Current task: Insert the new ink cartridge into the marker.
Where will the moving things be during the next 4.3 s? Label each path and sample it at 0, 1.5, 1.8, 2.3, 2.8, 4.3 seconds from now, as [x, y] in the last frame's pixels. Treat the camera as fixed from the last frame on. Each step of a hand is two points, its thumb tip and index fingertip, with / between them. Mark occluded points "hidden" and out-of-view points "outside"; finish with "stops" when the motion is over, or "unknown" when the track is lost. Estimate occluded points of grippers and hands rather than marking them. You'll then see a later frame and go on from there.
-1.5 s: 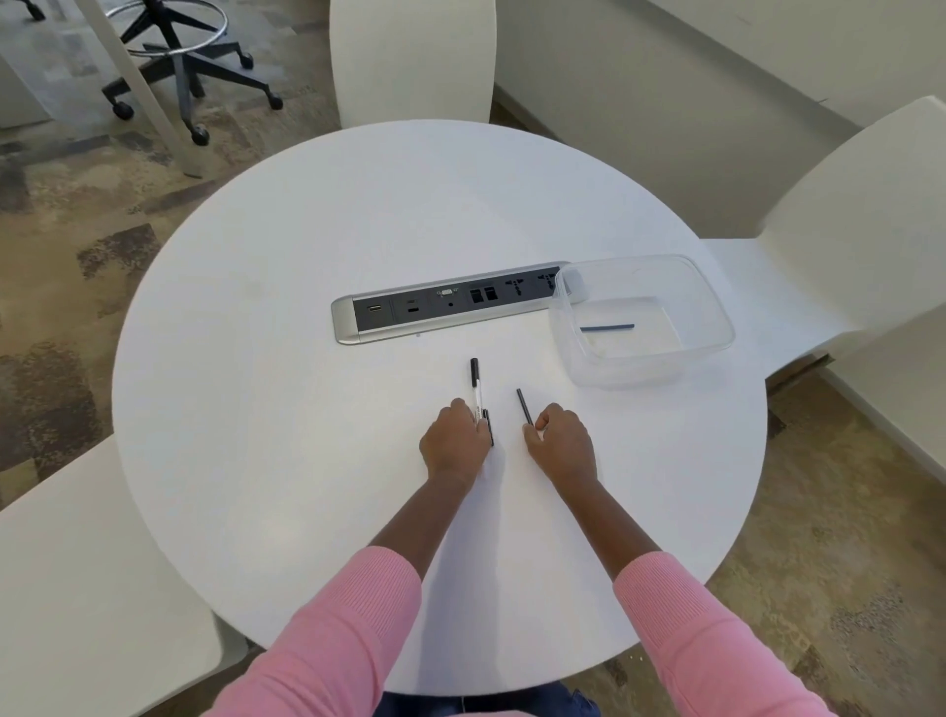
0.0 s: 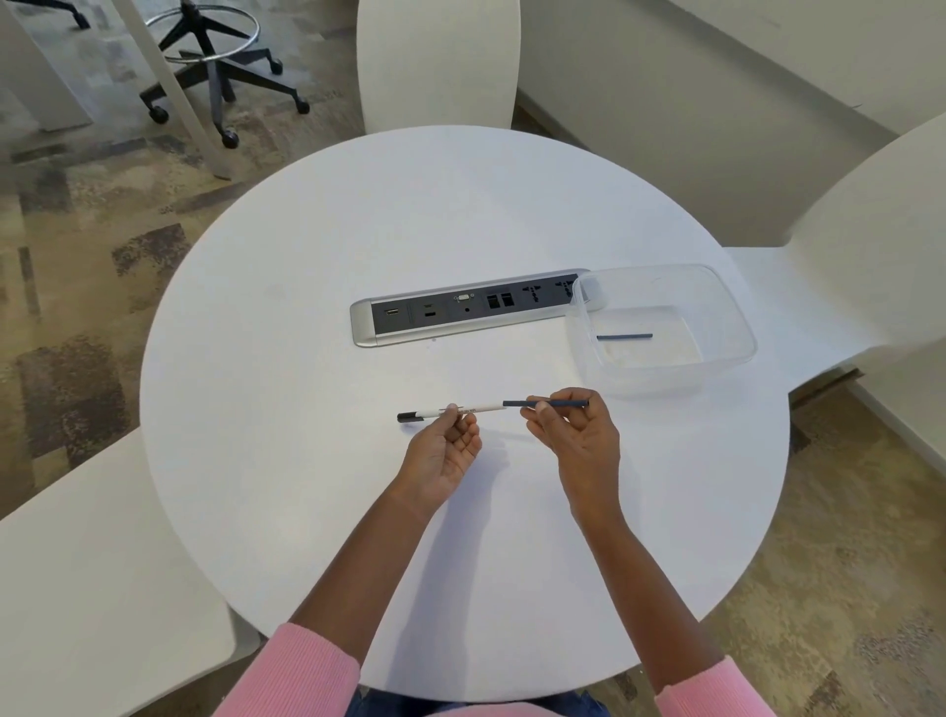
dark ink cartridge: [545, 404] [564, 420] [536, 409] [526, 405] [523, 417] [521, 433]
left hand: [458, 406]/[466, 410] [460, 413]/[466, 416] [457, 413]/[465, 417] [454, 414]/[459, 417] [452, 415]/[460, 418] [486, 409]/[499, 413]
right hand: [540, 403]/[551, 400] [573, 428]/[573, 427] [546, 411]/[543, 410] [538, 404]/[534, 399] [534, 415]/[529, 410] [532, 425]/[522, 459]

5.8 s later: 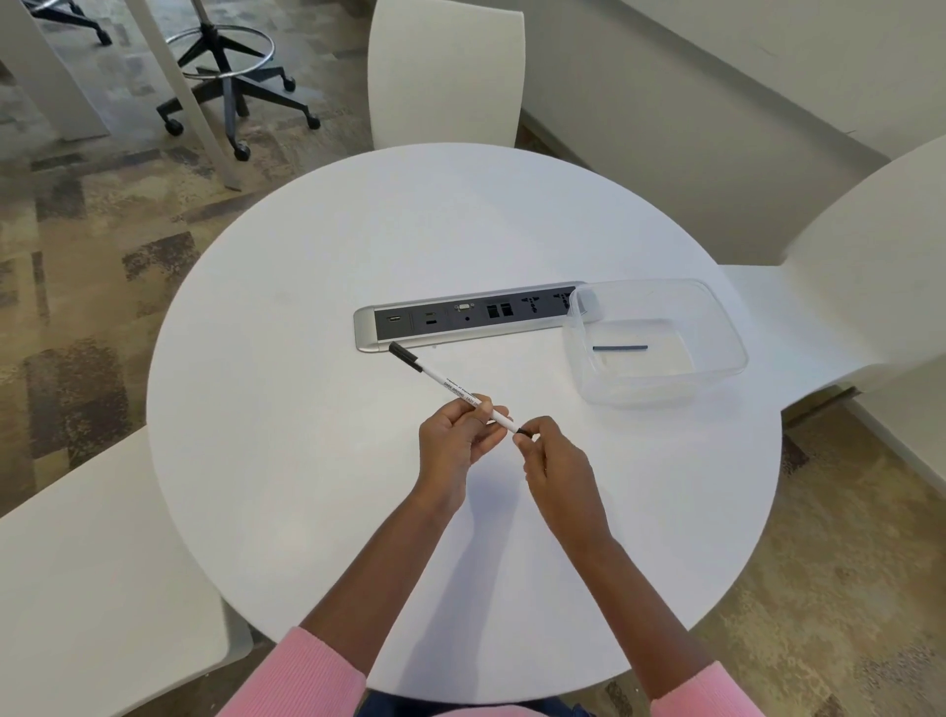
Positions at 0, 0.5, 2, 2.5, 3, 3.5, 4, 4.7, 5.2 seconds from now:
white marker with black cap: [455, 389] [458, 387] [450, 393] [445, 396] [450, 394] [460, 396] [464, 403] [494, 402] [489, 405]
left hand: [489, 402]/[496, 401] [491, 407]/[502, 406] [485, 398]/[495, 397] [479, 397]/[492, 400] [485, 400]/[495, 400] [492, 412]/[503, 420] [489, 431]/[496, 438] [456, 435]/[439, 398] [443, 443]/[426, 404]
right hand: [520, 435]/[518, 442] [525, 432]/[523, 462] [532, 420]/[524, 448] [526, 414]/[507, 442] [532, 427]/[521, 449] [523, 450]/[523, 464] [497, 463]/[497, 466] [503, 455]/[508, 444] [487, 458]/[503, 444]

